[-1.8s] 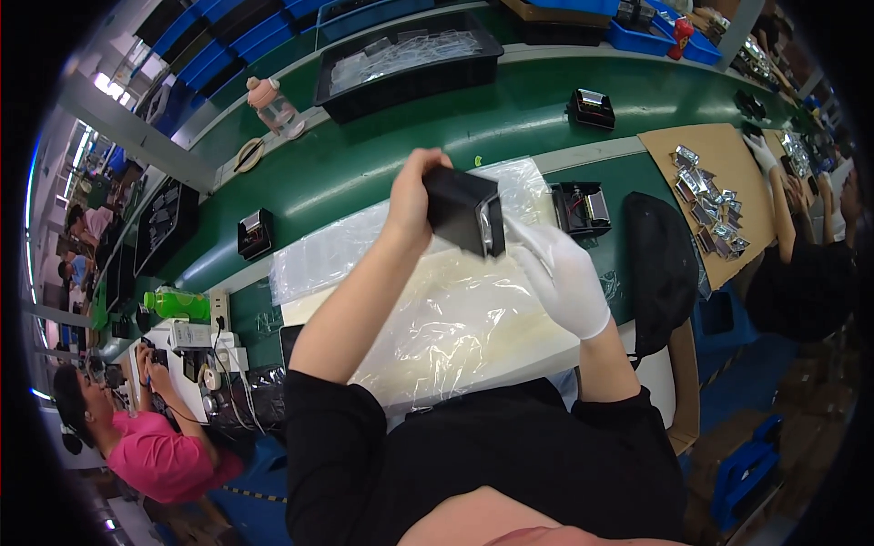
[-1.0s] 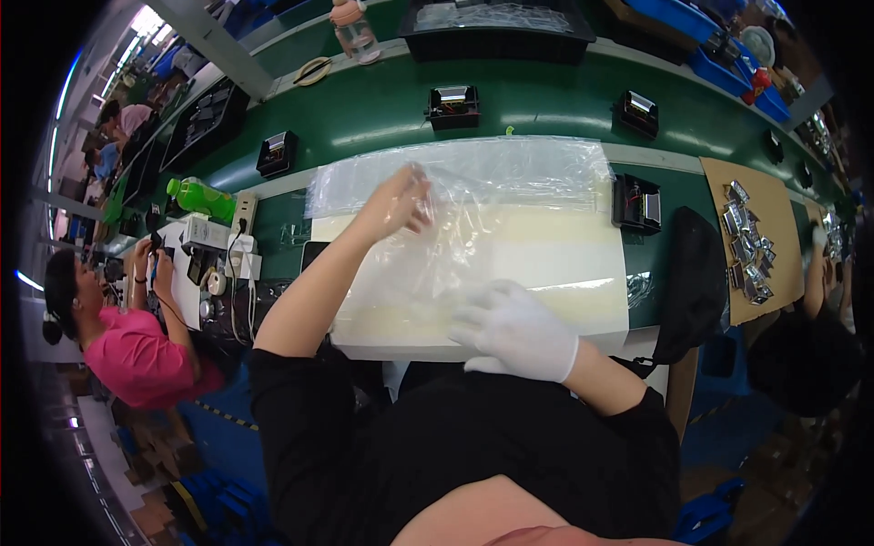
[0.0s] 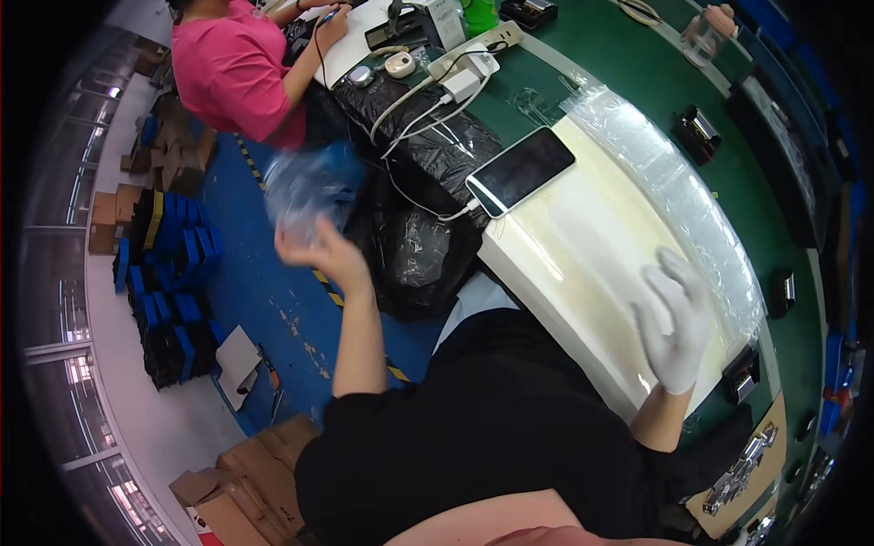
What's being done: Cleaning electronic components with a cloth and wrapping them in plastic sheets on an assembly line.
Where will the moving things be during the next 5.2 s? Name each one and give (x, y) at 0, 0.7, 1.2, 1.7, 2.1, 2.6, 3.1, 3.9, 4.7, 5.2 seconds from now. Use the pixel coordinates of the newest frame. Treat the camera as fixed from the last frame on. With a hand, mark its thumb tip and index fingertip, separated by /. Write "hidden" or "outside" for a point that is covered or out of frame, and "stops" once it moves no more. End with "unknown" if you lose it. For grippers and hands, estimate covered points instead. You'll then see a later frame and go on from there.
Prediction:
black lamp housing with reflector: (781, 292) (781, 292) (781, 292) (781, 292) (781, 292) (781, 292) (781, 292) (754, 213) (762, 378) (762, 378)
plastic-wrapped strip of clear panes: (679, 198) (679, 198) (679, 198) (679, 198) (675, 216) (679, 213) (664, 204) (661, 200) (678, 226) (635, 220)
left hand: (327, 219)/(287, 228) (416, 250)/(410, 238) (397, 245)/(387, 247) (657, 217)/(683, 177) (657, 179)/(678, 157) (665, 170)/(689, 146) (630, 143)/(632, 116) (637, 147)/(643, 129) (681, 172)/(690, 145) (665, 196)/(676, 146)
right hand: (641, 303)/(647, 271) (716, 367)/(725, 355) (689, 241)/(717, 207) (686, 242)/(723, 202) (716, 271)/(742, 249) (725, 279)/(753, 250) (722, 269)/(739, 246) (748, 240)/(755, 242) (744, 312)/(762, 279) (682, 276)/(686, 259)

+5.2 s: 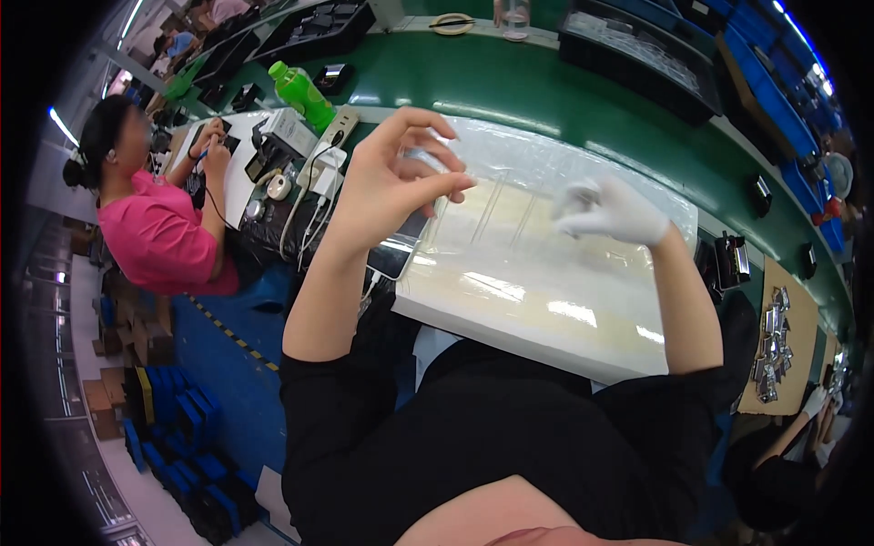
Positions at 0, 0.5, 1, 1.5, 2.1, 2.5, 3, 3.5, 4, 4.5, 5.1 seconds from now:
plastic-wrapped strip of clear panes: (512, 212) (537, 302) (538, 315) (539, 320) (544, 320) (542, 316) (540, 315) (541, 313) (541, 313) (543, 313) (559, 318)
left hand: (476, 187)/(462, 142) (489, 273)/(476, 245) (457, 348)/(458, 327) (460, 346)/(465, 338) (472, 347)/(476, 342) (474, 347)/(477, 344) (470, 349)/(473, 345) (467, 344)/(467, 340) (464, 345)/(465, 340) (458, 339)/(463, 341) (447, 322)/(458, 334)
right hand: (569, 232)/(567, 215) (630, 308)/(637, 284) (493, 339)/(485, 296) (491, 350)/(482, 314) (492, 341)/(486, 319) (493, 337)/(489, 328) (494, 330)/(494, 323) (484, 328)/(481, 318) (485, 326)/(485, 317) (489, 307)/(489, 299) (565, 251)/(558, 254)

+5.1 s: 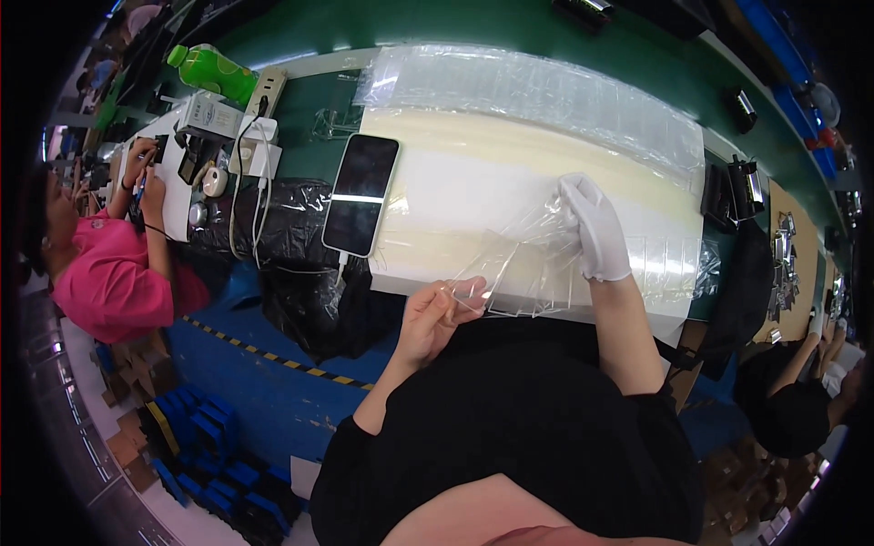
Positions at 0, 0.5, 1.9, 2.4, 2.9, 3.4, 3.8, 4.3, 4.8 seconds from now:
black lamp housing with reflector: (584, 11) (584, 11) (584, 11) (584, 11) outside (554, 77) (569, 123) (534, 79) (572, 151)
plastic-wrapped strip of clear panes: (567, 266) (580, 259) (593, 256) (566, 237) stops
left hand: (440, 294)/(455, 306) (464, 255)/(481, 274) (469, 237)/(501, 229) (421, 215)/(434, 209) (423, 13)/outside (532, 3)/(543, 27) (546, 37)/(553, 75) (488, 7)/(504, 44) (561, 58)/(565, 98)
right hand: (567, 190)/(558, 194) (491, 273)/(483, 217) (511, 223)/(501, 215) (640, 237)/(626, 229) (646, 202)/(628, 186) (681, 157)/(670, 142) (659, 157)/(656, 130) (683, 152)/(694, 116) (636, 175)/(633, 135)

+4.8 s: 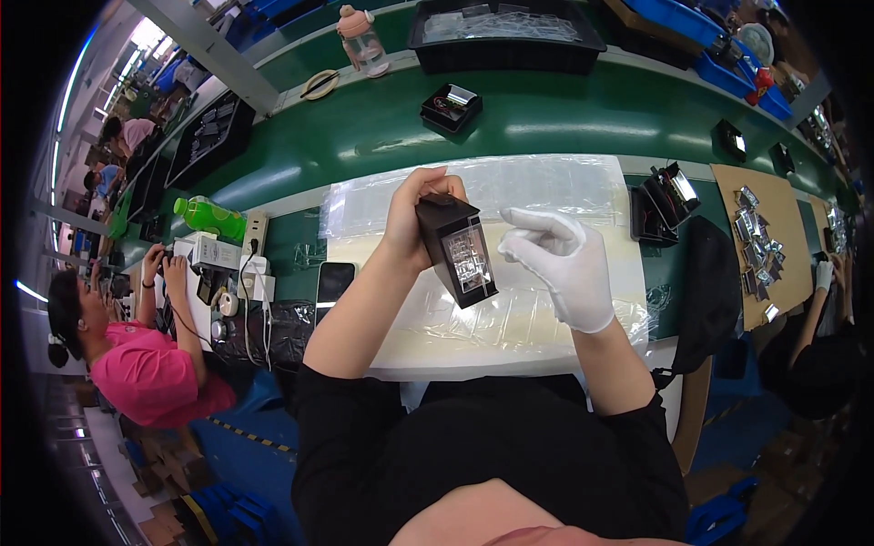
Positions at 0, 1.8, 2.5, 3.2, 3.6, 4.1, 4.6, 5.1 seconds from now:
black lamp housing with reflector: (456, 248) (367, 137) stops
black lamp housing with reflector: (451, 109) (451, 109) (451, 109) (451, 109) (323, 132) (412, 211) (449, 220) (465, 113)
plastic-wrapped strip of clear panes: (505, 317) (513, 310) (517, 305) (499, 295) stops
left hand: (442, 171)/(453, 203) (411, 289)/(414, 289) (431, 281)/(432, 300) (325, 180)/(308, 164) (305, 159)/(295, 147) (388, 130)/(412, 137) (426, 149)/(442, 154) (460, 124)/(443, 100)
right hand: (513, 248)/(508, 214) (516, 287)/(512, 287) (455, 326)/(440, 303) (529, 185)/(527, 174) (542, 179)/(539, 167) (499, 222)/(488, 222) (501, 242)/(494, 242) (516, 271)/(523, 239)

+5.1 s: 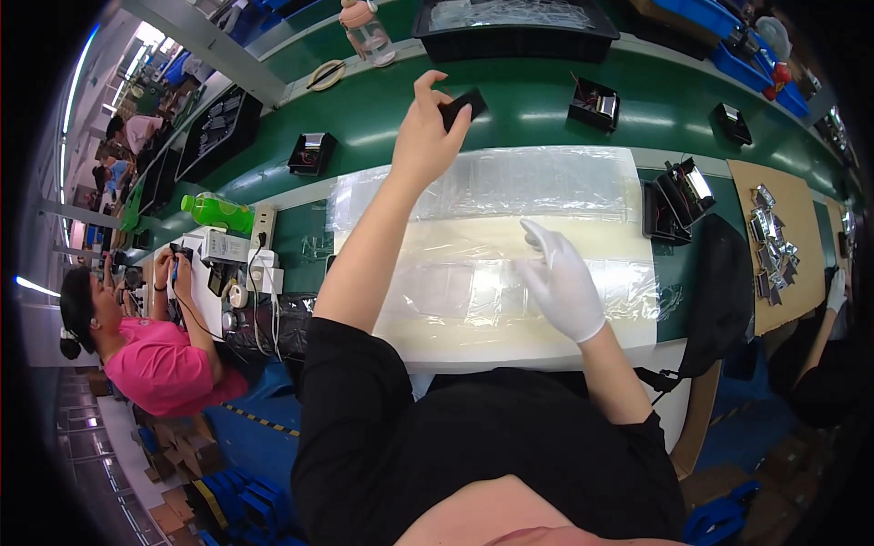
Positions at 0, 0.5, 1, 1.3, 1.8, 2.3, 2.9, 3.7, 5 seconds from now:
black lamp housing with reflector: (462, 109) (343, 143) stops
black lamp housing with reflector: (594, 104) (594, 104) (594, 104) (594, 104) (594, 104) (594, 104) (594, 104) (453, 104) (489, 246)
plastic-wrapped strip of clear panes: (512, 289) (517, 291) (520, 292) (521, 304) (533, 285) (531, 282) stops
left hand: (465, 116)/(448, 91) (415, 259)/(397, 257) (403, 259)/(403, 276) (419, 275)/(415, 291) (433, 261)/(433, 287) (436, 249)/(451, 283) (392, 220)/(369, 188) (400, 91)/(409, 85) (482, 163)/(497, 150)
right hand: (521, 267)/(530, 234) (526, 301)/(532, 286) (548, 277)/(546, 272) (570, 269)/(566, 271) (513, 320)/(501, 275) (478, 322)/(465, 277) (599, 207)/(609, 182) (614, 203)/(617, 184) (543, 244)/(545, 235)

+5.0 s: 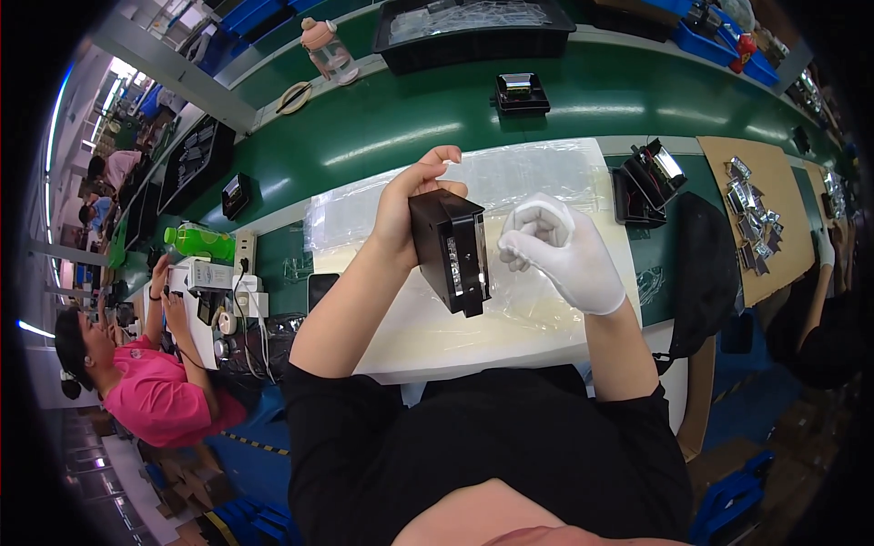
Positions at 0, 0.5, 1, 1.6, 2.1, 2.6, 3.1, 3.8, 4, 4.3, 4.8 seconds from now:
black lamp housing with reflector: (449, 250) (460, 234) (245, 173) stops
plastic-wrapped strip of clear panes: (505, 298) (505, 298) (489, 276) (463, 290) (479, 317) (507, 304) (514, 305) (495, 310) (493, 311) (494, 314) (499, 307)
left hand: (444, 170)/(458, 155) (427, 149)/(440, 137) (378, 168)/(354, 165) (354, 263)/(355, 265) (384, 294)/(379, 299) (424, 306)/(428, 304) (437, 335)/(435, 310) (432, 333)/(422, 299) (441, 335)/(433, 306) (426, 336)/(425, 317) (387, 241)/(384, 214)
right hand: (509, 243)/(511, 234) (509, 244)/(499, 237) (508, 297)/(520, 280) (528, 297)/(533, 294) (567, 273)/(565, 277) (615, 241)/(612, 231) (462, 350)/(449, 306) (480, 330)/(463, 311) (495, 320)/(479, 306) (529, 286)/(521, 282) (500, 319)/(494, 314)

